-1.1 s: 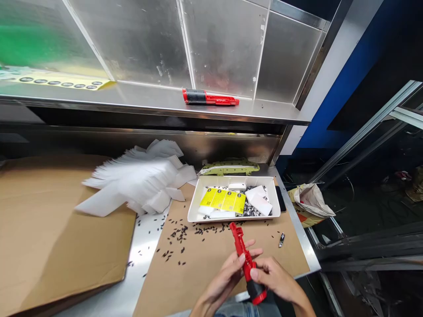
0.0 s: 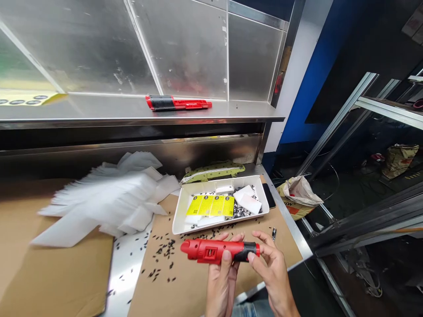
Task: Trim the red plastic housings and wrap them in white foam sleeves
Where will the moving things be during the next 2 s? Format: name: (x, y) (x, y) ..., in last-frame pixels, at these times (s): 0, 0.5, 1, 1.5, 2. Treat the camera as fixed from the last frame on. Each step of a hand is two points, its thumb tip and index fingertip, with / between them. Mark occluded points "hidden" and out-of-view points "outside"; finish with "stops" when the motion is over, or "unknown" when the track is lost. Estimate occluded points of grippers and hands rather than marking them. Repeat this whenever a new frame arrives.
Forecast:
red plastic housing with black grip: (221, 251) (223, 272) (217, 246) (212, 246) hidden
left hand: (226, 248)/(225, 237) (238, 264)/(232, 258) (219, 243)/(218, 234) (214, 240)/(214, 233) unknown
right hand: (248, 254)/(244, 256) (249, 251)/(245, 252) (252, 251)/(247, 254) (228, 272)/(227, 246) (242, 259)/(237, 250)

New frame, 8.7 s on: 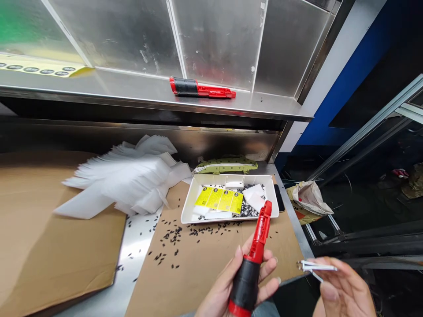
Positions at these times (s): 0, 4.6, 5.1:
red plastic housing with black grip: (253, 255) (212, 240) (212, 240)
red plastic housing with black grip: (203, 90) (257, 239) (233, 257)
metal nail clipper: hidden (281, 221) (271, 223)
left hand: (243, 245)/(259, 237) (268, 241)/(262, 220) (252, 260)/(248, 234)

